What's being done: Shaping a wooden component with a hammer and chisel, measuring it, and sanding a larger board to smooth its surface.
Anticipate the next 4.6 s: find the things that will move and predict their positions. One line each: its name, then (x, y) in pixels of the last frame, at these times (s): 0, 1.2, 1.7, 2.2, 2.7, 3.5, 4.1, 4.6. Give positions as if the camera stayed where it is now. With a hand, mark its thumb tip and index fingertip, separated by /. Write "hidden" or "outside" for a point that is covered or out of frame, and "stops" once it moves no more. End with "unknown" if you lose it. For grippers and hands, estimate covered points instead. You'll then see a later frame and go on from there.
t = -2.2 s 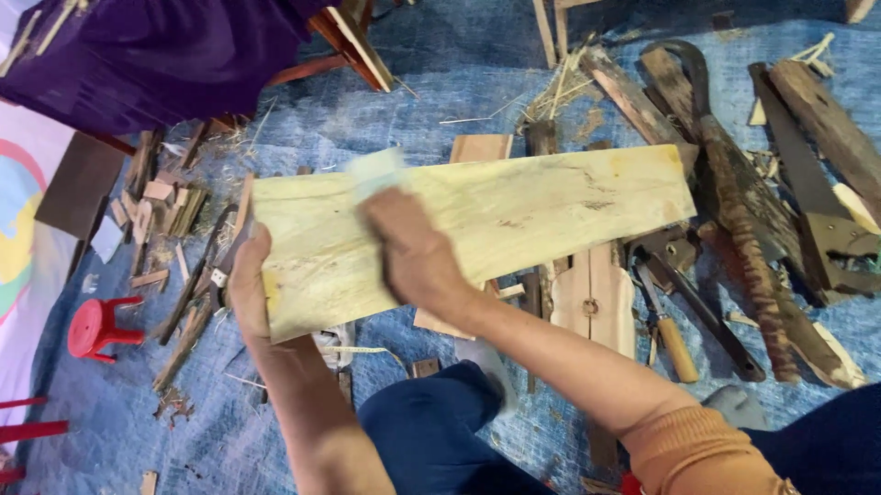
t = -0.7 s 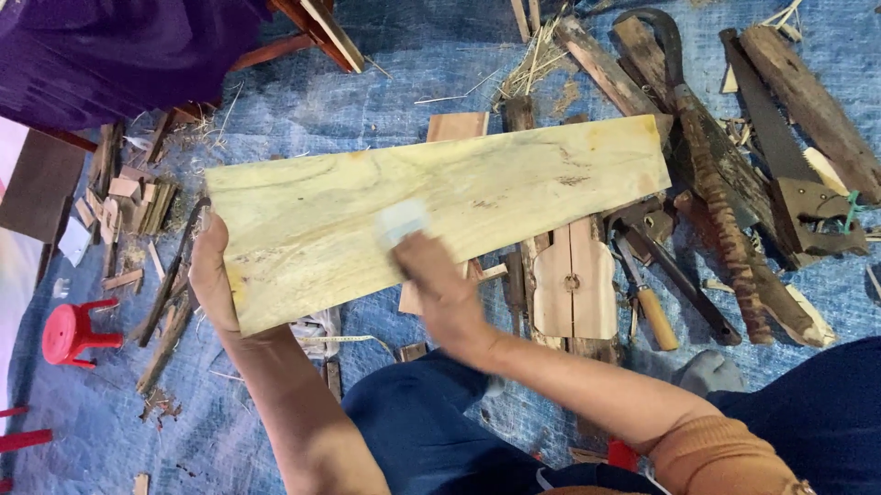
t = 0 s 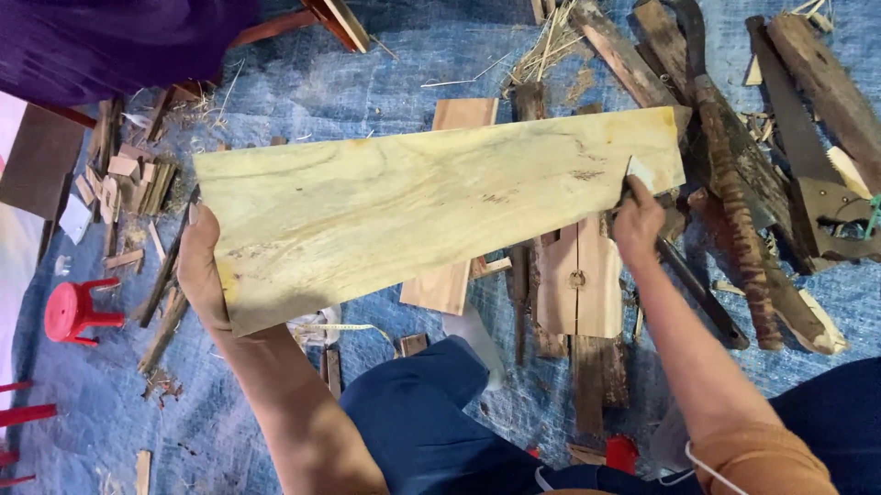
large tapered wooden board: (434, 203) (429, 202) (434, 201) (414, 202) (397, 202) (412, 195) (404, 202) (405, 204)
piece of sandpaper: (639, 175) (529, 155) (661, 170) (535, 157) (656, 96) (442, 114) (593, 94) (595, 167)
left hand: (206, 188)/(247, 163) (212, 192)/(247, 164) (206, 215)/(237, 226) (201, 202)/(237, 185) (205, 192)/(242, 184) (226, 188)/(253, 176) (213, 183)/(249, 169) (215, 187)/(246, 172)
right hand: (627, 201)/(625, 176) (545, 228)/(541, 199) (653, 193)/(649, 168) (528, 201)/(515, 174) (655, 127)/(655, 101) (445, 155)/(417, 146) (583, 136)/(587, 102) (580, 201)/(575, 171)

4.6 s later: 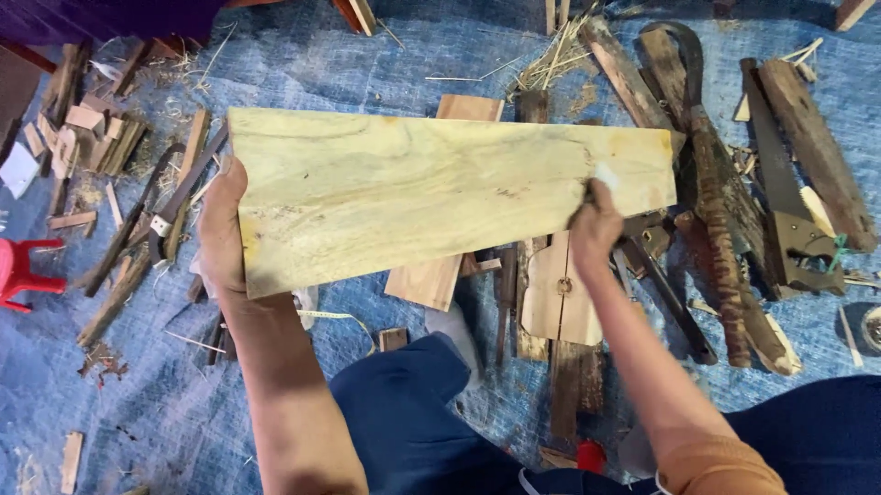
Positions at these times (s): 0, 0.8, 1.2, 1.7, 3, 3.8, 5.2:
piece of sandpaper: (606, 179) (428, 161) (625, 161) (481, 144) (535, 104) (649, 139) (658, 244)
left hand: (250, 142)/(276, 132) (245, 169)/(259, 155) (250, 156)/(265, 147) (249, 157)/(262, 149) (258, 145)/(272, 140) (238, 149)/(260, 143) (264, 158)/(257, 140)
right hand: (587, 211)/(585, 181) (448, 222)/(453, 161) (623, 181)/(625, 160) (477, 194)/(459, 166) (521, 135)/(513, 114) (641, 148)/(638, 135) (672, 253)/(676, 231)

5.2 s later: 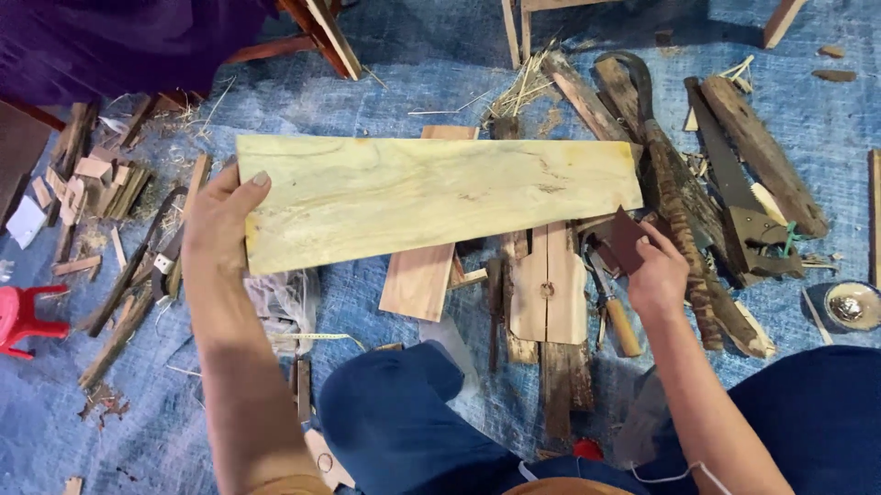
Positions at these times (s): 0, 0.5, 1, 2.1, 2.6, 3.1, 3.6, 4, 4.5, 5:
large tapered wooden board: (434, 193) (450, 75) hidden (415, 223) (409, 213) (405, 219) (405, 214) (403, 207) (399, 219) (399, 208)
piece of sandpaper: (626, 239) (653, 232) (653, 240) (588, 198) (459, 208) (554, 145) (524, 168) (382, 181) (588, 156) (451, 148)
left hand: (270, 177)/(263, 163) outside unknown
right hand: (639, 246)/(641, 227) (669, 236)/(670, 218) (670, 243)/(671, 226) (590, 221)/(589, 201) (458, 260)/(452, 226) (555, 179)/(556, 150) (517, 191)/(506, 173) (396, 228)/(373, 202) (586, 176)/(583, 156) (450, 177)/(434, 163)

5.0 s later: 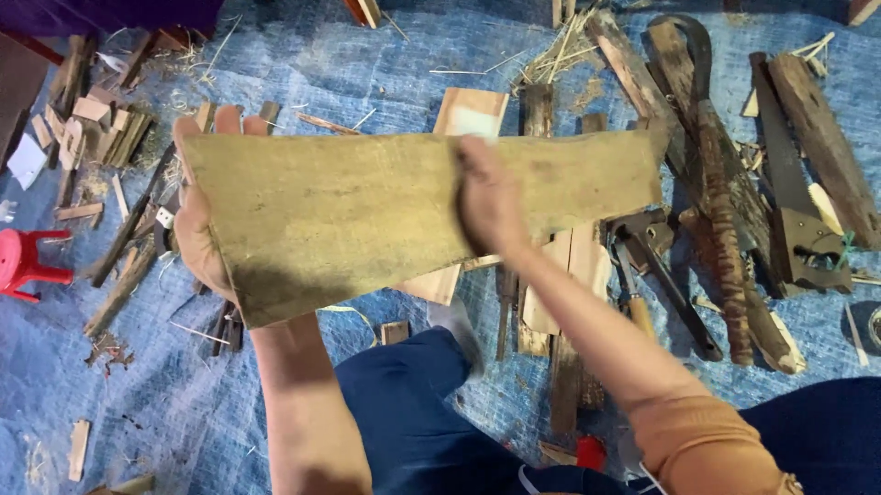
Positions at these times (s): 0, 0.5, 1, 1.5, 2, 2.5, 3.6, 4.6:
piece of sandpaper: (476, 129) (542, 121) (652, 179) (654, 198) (548, 169) (633, 165) (611, 143) (446, 156)
right hand: (472, 163)/(456, 145) (541, 160)/(531, 137) (649, 207)/(642, 191) (643, 221)/(642, 204) (551, 207)/(549, 186) (638, 186)/(629, 168) (604, 172)/(604, 147) (490, 232)/(484, 187)

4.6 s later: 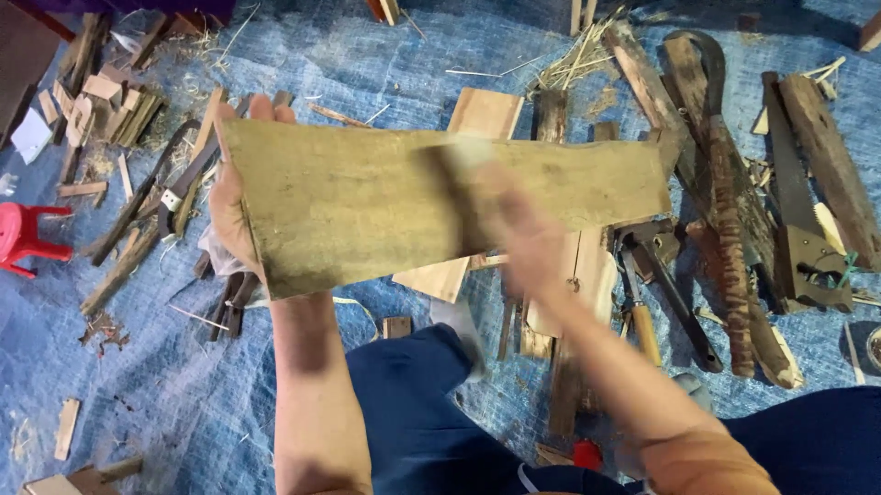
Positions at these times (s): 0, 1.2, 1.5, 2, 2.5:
piece of sandpaper: (469, 153) (350, 245) (605, 164) (518, 188) (577, 203)
right hand: (507, 231)/(506, 185) (404, 295)/(381, 271) (598, 196)/(602, 168) (514, 232)/(510, 198) (607, 210)/(603, 196)

